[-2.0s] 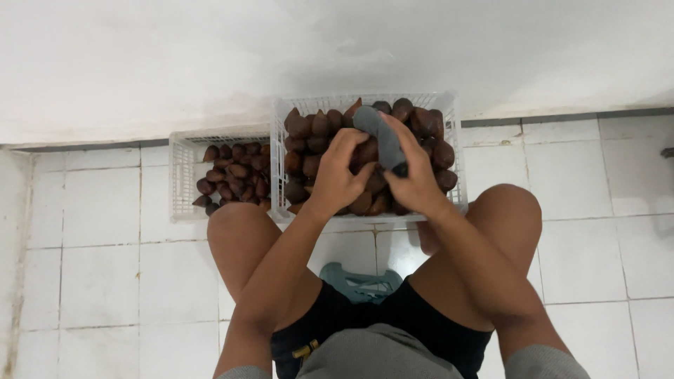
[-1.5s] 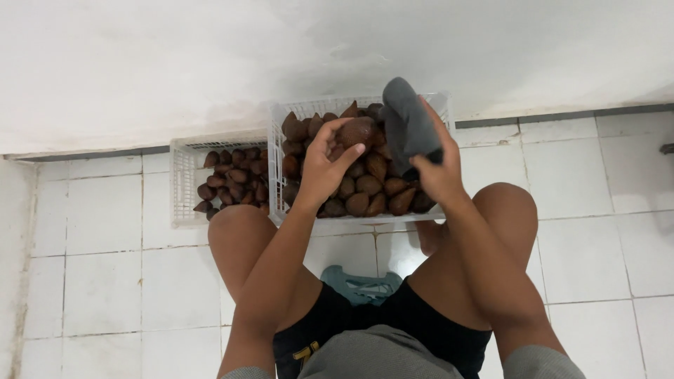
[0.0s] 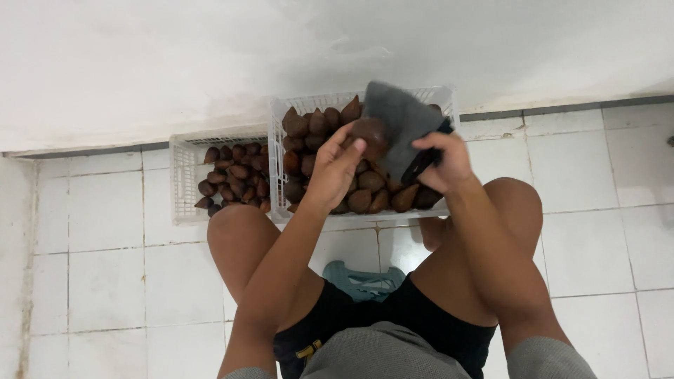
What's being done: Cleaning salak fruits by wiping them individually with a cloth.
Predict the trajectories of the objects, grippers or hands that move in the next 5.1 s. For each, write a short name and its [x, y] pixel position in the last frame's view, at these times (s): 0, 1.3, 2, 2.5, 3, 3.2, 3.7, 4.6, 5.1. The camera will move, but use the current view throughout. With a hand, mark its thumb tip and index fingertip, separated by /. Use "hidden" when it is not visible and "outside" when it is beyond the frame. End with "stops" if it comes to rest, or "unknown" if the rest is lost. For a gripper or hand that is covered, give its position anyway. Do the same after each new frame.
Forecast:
grey cloth with black edge: [402, 128] [392, 138] [389, 139] [360, 140] [411, 116] [370, 135] [407, 114] [375, 134] [417, 111]
brown salak fruit: [369, 138] [371, 146] [365, 136] [340, 140] [358, 129] [351, 136] [358, 131] [354, 138] [361, 139]
left hand: [363, 140]/[365, 120] [376, 153]/[372, 128] [359, 138]/[359, 115] [350, 134]/[347, 117] [344, 129]/[345, 109] [350, 131]/[350, 113] [344, 126]/[348, 110] [356, 130]/[345, 118] [350, 133]/[341, 114]
right hand: [412, 142]/[409, 111] [393, 164]/[404, 132] [397, 152]/[393, 122] [361, 164]/[366, 122] [414, 143]/[440, 117] [371, 163]/[378, 117] [408, 144]/[426, 101] [379, 163]/[379, 112] [430, 131]/[434, 100]

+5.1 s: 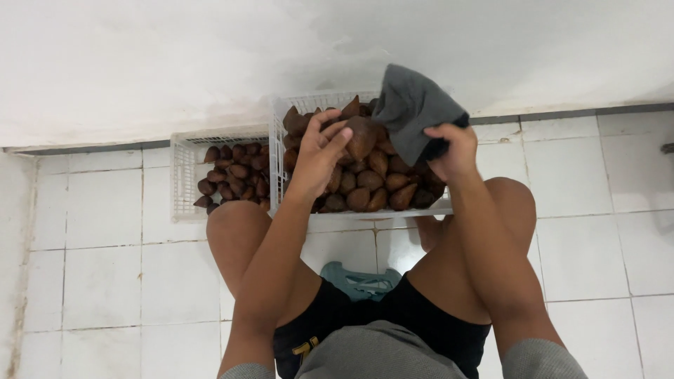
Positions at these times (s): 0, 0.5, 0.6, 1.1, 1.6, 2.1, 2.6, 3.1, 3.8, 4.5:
grey cloth with black edge: [415, 112] [394, 129] [406, 124] [407, 130] [377, 132] [373, 133] [406, 119] [389, 133] [389, 125] [410, 121]
brown salak fruit: [359, 137] [368, 144] [363, 138] [349, 131] [353, 141] [349, 135] [358, 133] [364, 136] [348, 129] [353, 137]
left hand: [349, 131]/[340, 112] [367, 149]/[347, 117] [359, 138]/[348, 112] [354, 130]/[348, 107] [361, 149]/[342, 125] [361, 141]/[341, 115] [364, 143]/[342, 118] [370, 149]/[351, 127] [339, 122]/[340, 109] [344, 130]/[353, 112]
right hand: [427, 130]/[432, 101] [400, 150]/[407, 124] [421, 133]/[418, 107] [412, 145]/[416, 107] [380, 157]/[372, 113] [378, 153]/[374, 115] [412, 143]/[418, 99] [391, 159]/[387, 115] [397, 145]/[400, 102] [420, 139]/[428, 115]

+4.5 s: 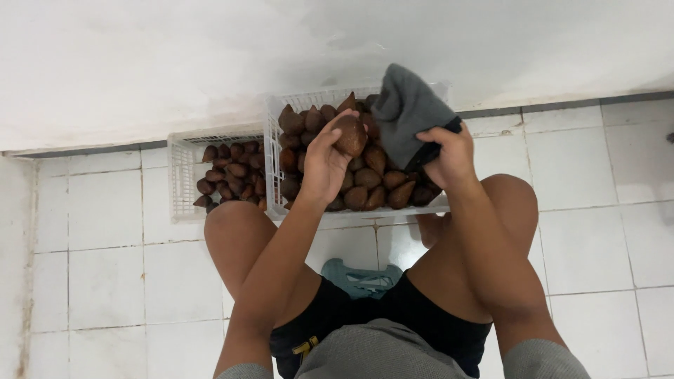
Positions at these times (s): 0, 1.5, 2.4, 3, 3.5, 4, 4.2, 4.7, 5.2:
grey cloth with black edge: [409, 116] [399, 122] [410, 124] [376, 137] [394, 122] [387, 142] [405, 129] [376, 132] [400, 124]
brown salak fruit: [350, 135] [371, 141] [364, 133] [354, 148] [347, 133] [358, 149] [364, 141] [359, 151] [333, 129]
left hand: [340, 128]/[349, 108] [373, 149]/[366, 120] [352, 135]/[358, 110] [366, 154]/[354, 133] [356, 143]/[340, 114] [365, 157]/[360, 138] [371, 153]/[358, 123] [370, 155]/[363, 131] [342, 139]/[326, 109]
right hand: [419, 135]/[427, 110] [410, 114]/[398, 109] [429, 116]/[417, 106] [371, 155]/[375, 111] [390, 141]/[401, 97] [390, 154]/[386, 132] [415, 127]/[411, 113] [380, 153]/[379, 113] [413, 131]/[421, 109]

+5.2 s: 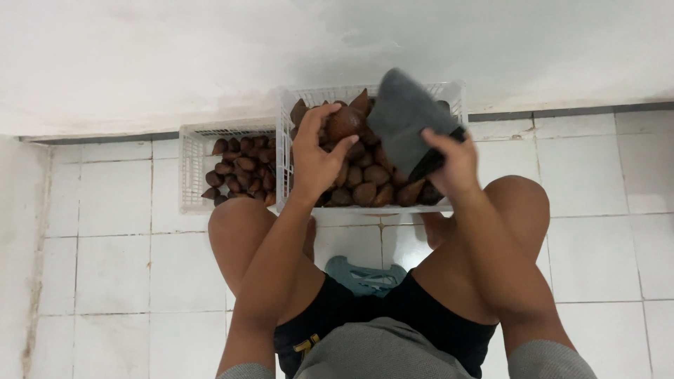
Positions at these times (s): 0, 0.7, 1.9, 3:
grey cloth with black edge: [411, 122] [391, 138] [394, 123] [369, 128]
brown salak fruit: [344, 124] [356, 138] [359, 130] [358, 147]
left hand: [353, 134]/[338, 104] [366, 148]/[344, 122] [368, 138]/[357, 114] [378, 157]/[340, 116]
right hand: [423, 130]/[432, 109] [394, 162]/[397, 126] [394, 145]/[411, 114] [377, 146]/[368, 118]

